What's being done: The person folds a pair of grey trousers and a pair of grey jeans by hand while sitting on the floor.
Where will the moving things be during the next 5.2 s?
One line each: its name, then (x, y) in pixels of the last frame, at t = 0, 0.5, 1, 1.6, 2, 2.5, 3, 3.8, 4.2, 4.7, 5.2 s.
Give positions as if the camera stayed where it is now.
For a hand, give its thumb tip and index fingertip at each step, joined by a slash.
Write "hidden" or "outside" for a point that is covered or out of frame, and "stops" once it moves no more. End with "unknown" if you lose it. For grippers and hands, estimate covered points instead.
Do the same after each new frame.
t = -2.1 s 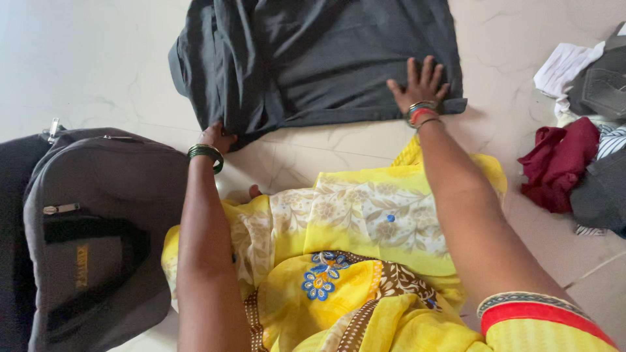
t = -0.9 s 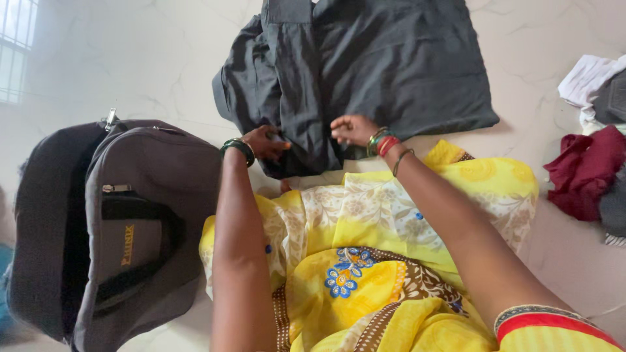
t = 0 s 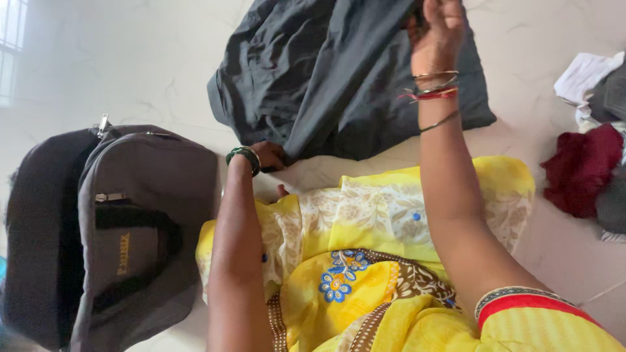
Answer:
dark grey long-sleeved shirt: (347, 73) (346, 82) (342, 86) (350, 90) (347, 90) (350, 86) (338, 87) (340, 84) (344, 87) (344, 84) (341, 78)
left hand: (282, 170)/(283, 162) (273, 167)/(263, 159) (265, 171)/(258, 161) (268, 156)/(263, 156) (263, 160)/(257, 155) (311, 148)/(302, 125) (336, 165)/(334, 136) (318, 162)/(332, 140) (295, 133)/(294, 126) (324, 148)/(310, 139) (316, 148)/(319, 136)
right hand: (433, 8)/outside (422, 78)/(432, 84) (470, 34)/(464, 30) (327, 164)/(330, 150) (331, 186)/(342, 180) (349, 158)/(353, 154) (409, 68)/(433, 71) (499, 76)/(503, 83) (413, 49)/(421, 43) (395, 74)/(393, 55) (412, 62)/(408, 54)

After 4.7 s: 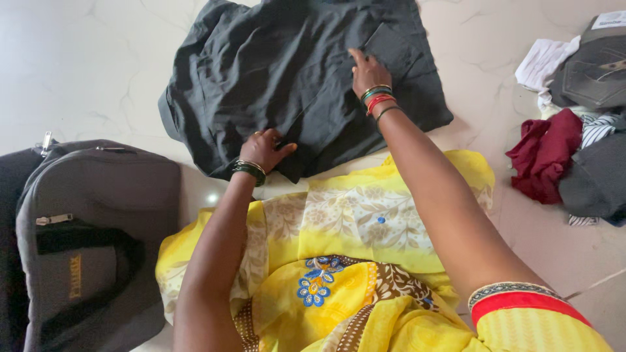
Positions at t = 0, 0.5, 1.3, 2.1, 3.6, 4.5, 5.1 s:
dark grey long-sleeved shirt: (305, 83) (301, 77) (303, 80) (298, 76) (303, 79) (305, 81) (292, 65)
left hand: (291, 149)/(276, 141) (282, 149)/(284, 138) (265, 137)/(256, 126) (256, 149)/(248, 146) (237, 174)/(230, 160) (307, 178)/(294, 130) (303, 134)/(286, 104)
right hand: (355, 69)/(352, 50) (372, 56)/(368, 49) (360, 59)/(363, 53) (325, 15)/(331, 9) (428, 67)/(447, 63) (402, 63)/(432, 44) (349, 82)/(364, 50)

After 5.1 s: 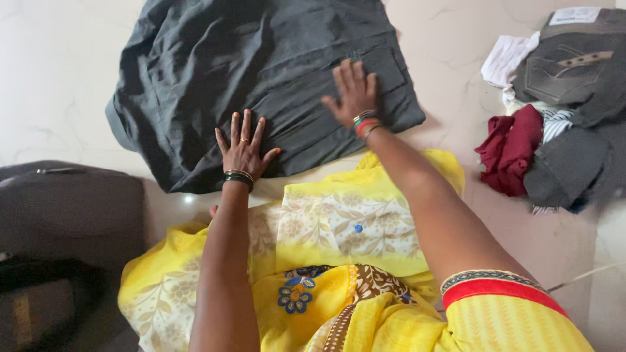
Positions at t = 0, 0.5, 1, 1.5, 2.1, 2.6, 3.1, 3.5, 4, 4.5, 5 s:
dark grey long-sleeved shirt: (264, 83) (270, 93) (273, 104) (271, 121) (269, 123) (282, 121) (282, 121) (282, 121) (282, 121) (282, 121) (288, 100)
left hand: (279, 152)/(261, 122) (290, 162)/(274, 122) (267, 175)/(270, 171) (284, 169)/(263, 138) (290, 176)/(262, 142) (289, 187)/(284, 182) (302, 184)/(301, 175) (331, 177)/(323, 170) (329, 174)/(319, 166) (338, 219)/(326, 202) (232, 121)/(225, 117)
right hand: (324, 98)/(338, 66) (371, 97)/(384, 74) (411, 144)/(405, 132) (318, 134)/(321, 102) (331, 142)/(347, 101) (326, 149)/(322, 121) (318, 155)/(317, 133) (315, 153)/(314, 135) (317, 153)/(318, 138) (321, 141)/(323, 124) (309, 137)/(312, 105)

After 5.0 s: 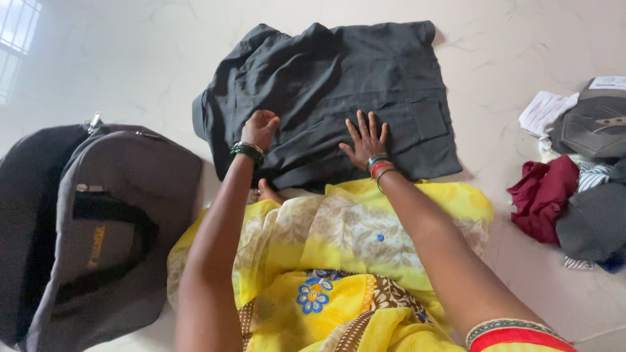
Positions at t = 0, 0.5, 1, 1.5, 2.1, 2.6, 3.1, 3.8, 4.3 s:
dark grey long-sleeved shirt: (331, 106) (326, 83) (327, 98) (326, 116) (332, 123) (332, 114) (322, 92) (321, 119) (318, 113)
left hand: (276, 119)/(270, 116) (263, 31)/(250, 7) (292, 129)/(300, 122) (270, 139)/(280, 127) (263, 142)/(265, 139) (249, 120)/(251, 116) (223, 94)/(227, 91) (234, 93)/(210, 67) (163, 43)/(155, 45)
right hand: (340, 145)/(348, 118) (342, 154)/(347, 123) (336, 38)/(335, 31) (283, 79)/(287, 73) (372, 90)/(369, 91) (368, 70)/(363, 61) (497, 49)/(492, 34) (403, 80)/(401, 51) (424, 10)/(435, 18)

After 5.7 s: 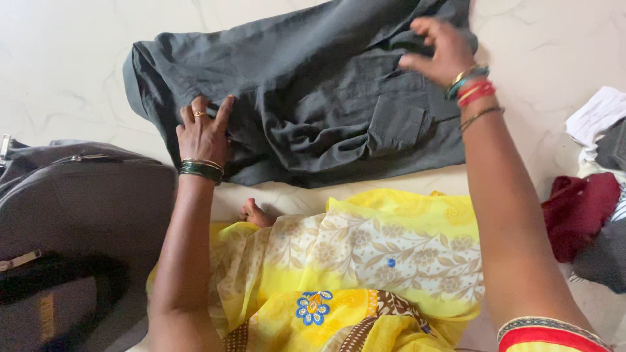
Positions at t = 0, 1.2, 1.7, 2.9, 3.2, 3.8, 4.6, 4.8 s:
dark grey long-sleeved shirt: (305, 100) (316, 105) (319, 117) (306, 94) (314, 101) (310, 117) (311, 123) (306, 129)
left hand: (221, 135)/(229, 96) (159, 74)/(145, 67) (245, 120)/(218, 105) (286, 124)/(283, 67) (262, 116)/(244, 68) (160, 64)/(153, 57) (248, 108)/(241, 114) (227, 94)/(233, 97)

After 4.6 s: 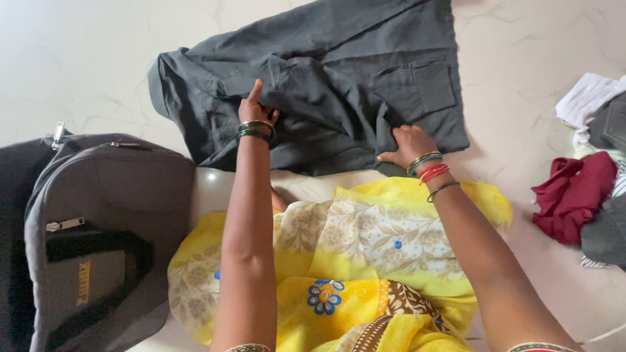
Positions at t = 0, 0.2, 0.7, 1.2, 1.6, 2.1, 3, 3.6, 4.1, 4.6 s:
dark grey long-sleeved shirt: (315, 93) (311, 92) (312, 92) (305, 96) (303, 97) (302, 95) (300, 88) (296, 84) stops
left hand: (259, 83)/(252, 92) (241, 67)/(246, 71) (224, 83)/(230, 80) (207, 76)/(213, 78) (188, 76)/(186, 68) (196, 73)/(182, 66) (248, 51)/(223, 24) (197, 45)/(189, 29) (254, 37)/(234, 11) (236, 44)/(214, 21)
right hand: (380, 160)/(397, 135) (407, 130)/(411, 106) (466, 38)/(478, 17) (419, 85)/(452, 65) (419, 95)/(439, 90) (426, 85)/(450, 69) (420, 15)/outside (373, 0)/outside (349, 6)/outside (373, 10)/outside

